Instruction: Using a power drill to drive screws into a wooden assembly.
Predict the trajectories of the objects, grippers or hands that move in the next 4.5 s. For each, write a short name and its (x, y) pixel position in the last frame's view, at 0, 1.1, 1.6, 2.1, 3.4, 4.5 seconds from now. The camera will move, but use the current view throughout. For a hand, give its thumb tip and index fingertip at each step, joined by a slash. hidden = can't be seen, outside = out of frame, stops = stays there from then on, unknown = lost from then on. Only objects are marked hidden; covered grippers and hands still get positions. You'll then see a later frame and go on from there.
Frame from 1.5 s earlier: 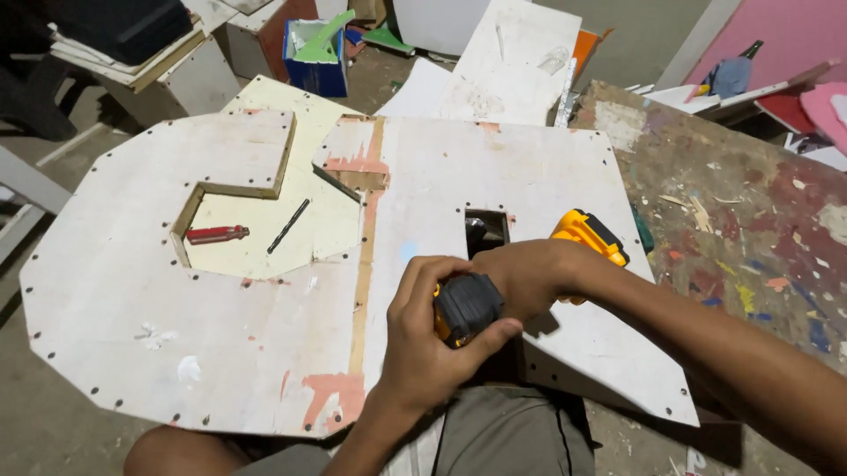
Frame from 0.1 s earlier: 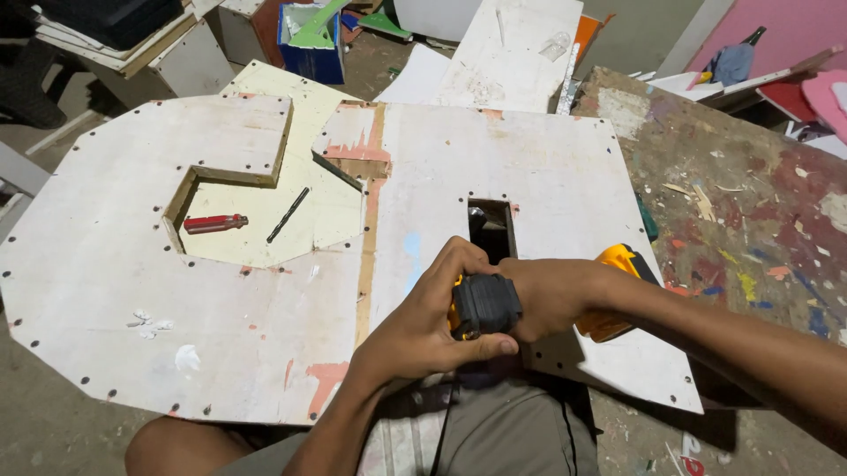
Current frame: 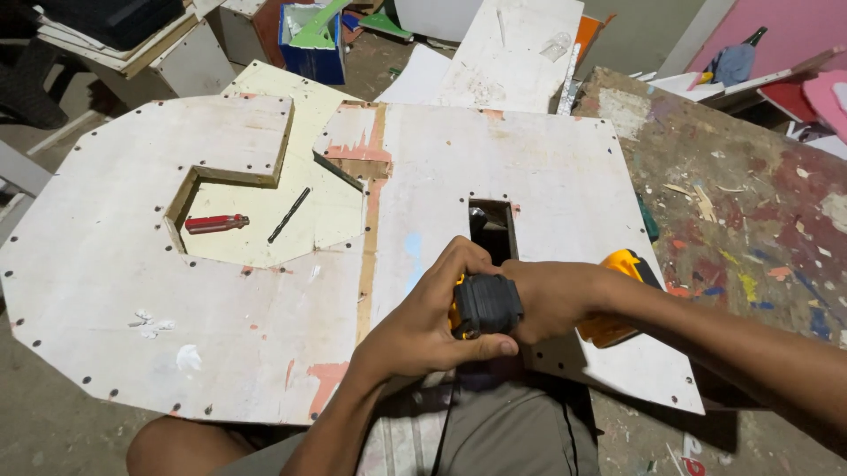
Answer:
yellow and black cordless drill: (488, 304) (463, 332) (461, 328) (460, 330) (444, 329) (458, 323)
left hand: (513, 346)/(497, 284) (501, 375)/(462, 293) (497, 364)/(455, 293) (496, 357)/(451, 296) (454, 380)/(444, 306) (461, 377)/(464, 307)
right hand: (506, 337)/(494, 324) (524, 340)/(520, 320) (514, 349)/(512, 328) (507, 344)/(504, 327) (485, 361)/(466, 346) (473, 379)/(461, 361)

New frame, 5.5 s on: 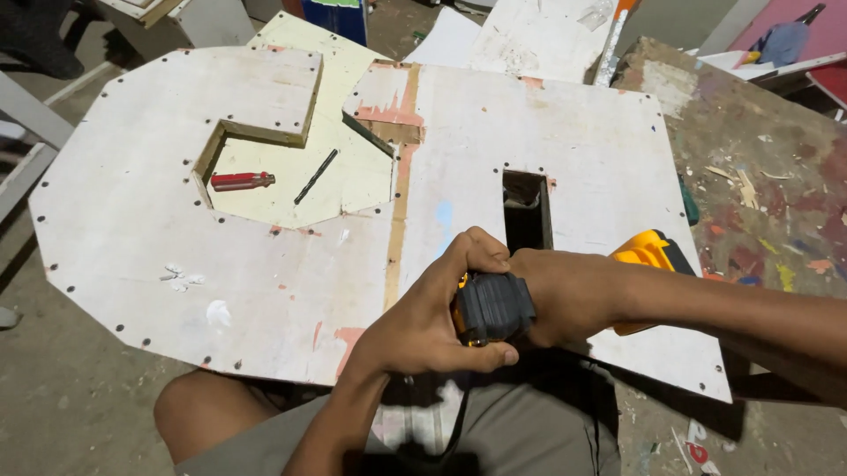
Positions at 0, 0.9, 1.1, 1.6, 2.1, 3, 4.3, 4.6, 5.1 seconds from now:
yellow and black cordless drill: (496, 305) (519, 307) (519, 297) (463, 320) (396, 334) (398, 333) (386, 326) stops
left hand: (512, 351)/(502, 278) (531, 357)/(535, 286) (540, 353)/(541, 271) (501, 374)/(462, 282) (422, 385)/(381, 307) (419, 374)/(367, 305) (406, 360)/(355, 299) stops
right hand: (539, 329)/(531, 314) (516, 349)/(477, 328) (518, 346)/(491, 327) (492, 367)/(501, 343) (435, 375)/(440, 353) (449, 360)/(435, 338) (439, 349)/(430, 331) stops

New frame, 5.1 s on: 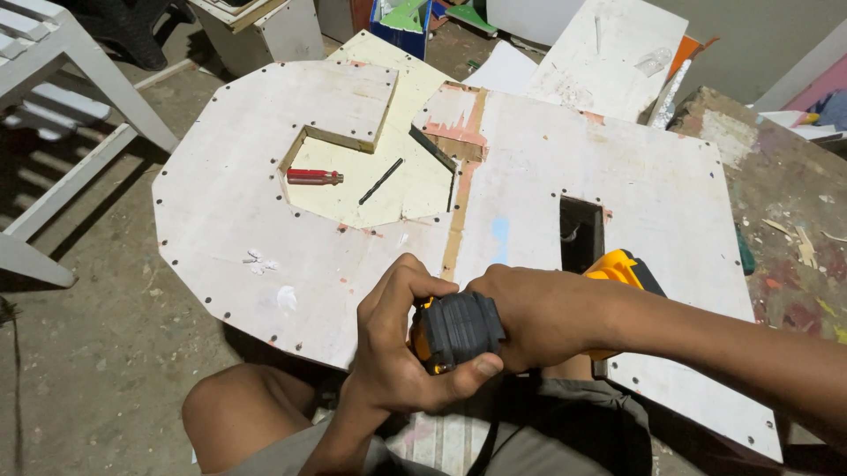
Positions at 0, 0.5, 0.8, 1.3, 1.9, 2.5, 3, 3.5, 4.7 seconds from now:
yellow and black cordless drill: (461, 329) (456, 324) (455, 334) (444, 336) (441, 337) (456, 345) (458, 353) (468, 364) (451, 348)
left hand: (493, 358)/(447, 295) (487, 355)/(441, 295) (483, 365)/(441, 301) (480, 347)/(435, 314) (435, 348)/(424, 331) (433, 338)/(444, 322) (436, 348)/(448, 330) (442, 354)/(457, 338) (417, 339)/(438, 323)
right hand: (500, 361)/(496, 341) (499, 361)/(492, 339) (501, 356)/(492, 340) (489, 342)/(471, 325) (485, 361)/(468, 340) (498, 373)/(483, 361) (495, 382)/(497, 368) (496, 421)/(478, 390) (494, 404)/(505, 399)

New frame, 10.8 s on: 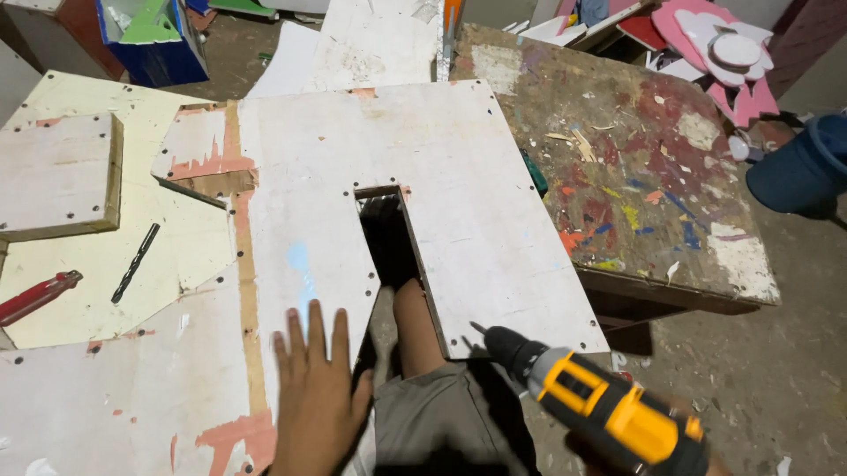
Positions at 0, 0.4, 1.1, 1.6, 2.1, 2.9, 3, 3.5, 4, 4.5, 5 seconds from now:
yellow and black cordless drill: (611, 410) (617, 371) (741, 358) (698, 380) (695, 398) (669, 401) (678, 407) (650, 393) (612, 402) (614, 431) (626, 418)
white letter-shaped wooden assembly: (278, 241) (278, 241) (282, 235) (237, 250) (211, 230) (193, 246) stops
left hand: (372, 371)/(346, 313) (464, 371)/(447, 317) (455, 283)/(430, 292) (417, 307)/(399, 309) (377, 293)/(376, 289) (357, 306)/(348, 293) stops
right hand: (616, 462)/(599, 409) (608, 412)/(605, 357) (707, 391)/(702, 377) (642, 385)/(653, 358) (668, 427)/(660, 416) (669, 448)/(651, 441) (667, 451)/(652, 441) (654, 444)/(635, 377) (607, 410)/(611, 399) (617, 381)/(591, 379) (596, 384)/(605, 380)

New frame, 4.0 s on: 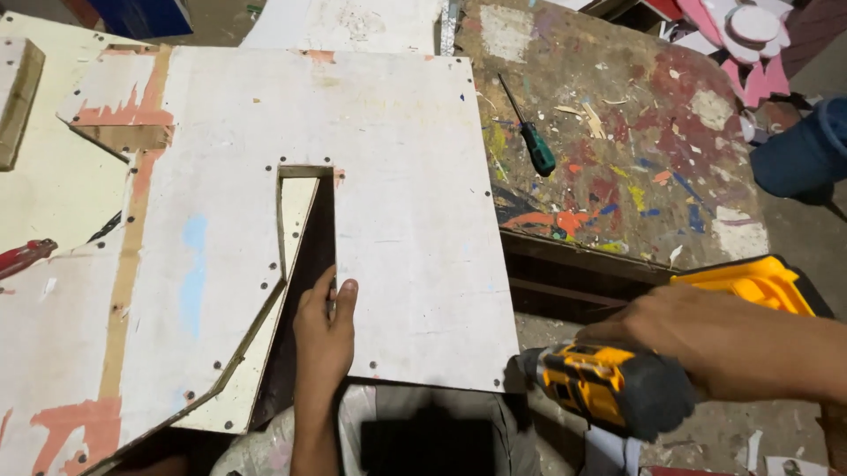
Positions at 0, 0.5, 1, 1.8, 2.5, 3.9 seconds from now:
yellow and black cordless drill: (611, 386) (611, 413) (624, 402) (616, 396) (633, 360) (623, 403)
left hand: (347, 286)/(335, 268) (347, 284)/(335, 268) (347, 284)/(336, 267) (347, 284)/(335, 267) (346, 283)/(337, 269) (346, 282)/(361, 270)
right hand: (607, 394)/(611, 383) (616, 364)/(589, 361) (595, 366)/(604, 363) (608, 404)/(592, 382) (645, 405)/(635, 391) (632, 450)/(608, 376)

